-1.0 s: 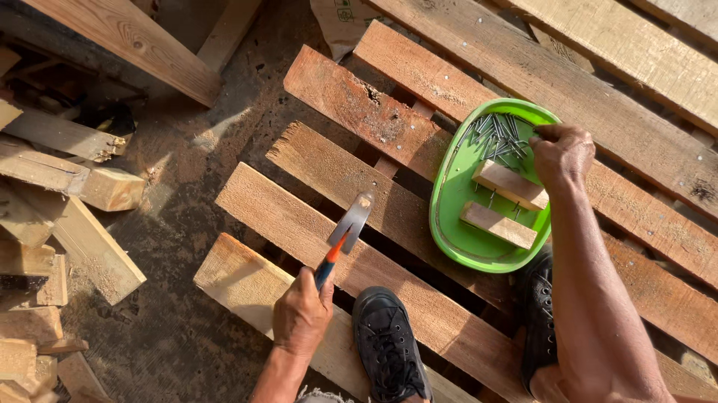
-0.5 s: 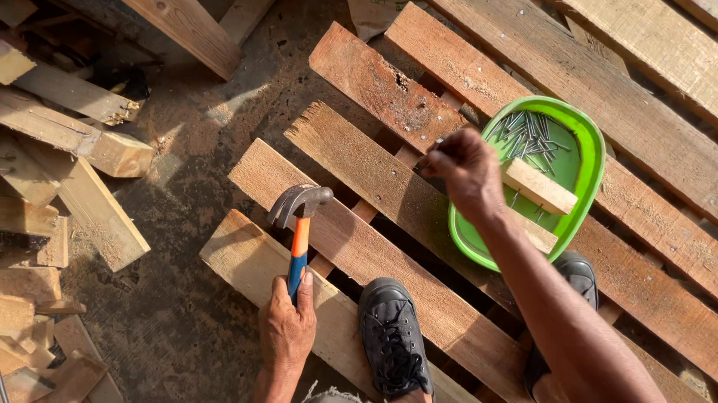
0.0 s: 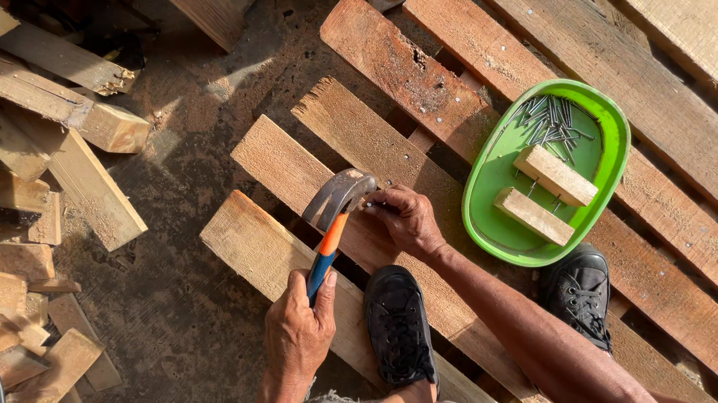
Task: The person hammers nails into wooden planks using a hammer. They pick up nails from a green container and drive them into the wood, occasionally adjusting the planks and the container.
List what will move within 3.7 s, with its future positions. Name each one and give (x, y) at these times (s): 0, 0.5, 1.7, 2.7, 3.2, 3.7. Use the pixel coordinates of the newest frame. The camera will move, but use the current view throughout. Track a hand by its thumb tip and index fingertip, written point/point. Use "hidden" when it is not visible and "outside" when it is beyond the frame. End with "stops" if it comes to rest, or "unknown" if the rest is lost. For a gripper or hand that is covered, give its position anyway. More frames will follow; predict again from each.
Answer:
claw hammer with orange and blue handle: (331, 237) (334, 271) (329, 278) (301, 270) (313, 293) (316, 314)
steel nail: hidden hidden (589, 120) (344, 231) hidden hidden
left hand: (334, 281)/(319, 289) (335, 299)/(312, 296) (335, 296)/(319, 289) (309, 316)/(295, 327) (312, 338)/(296, 336) (312, 337)/(298, 340)
right hand: (366, 209)/(364, 203) (375, 202)/(370, 199) (616, 98)/(622, 102) (339, 236)/(339, 233) (345, 246)/(339, 237) (364, 215)/(357, 203)

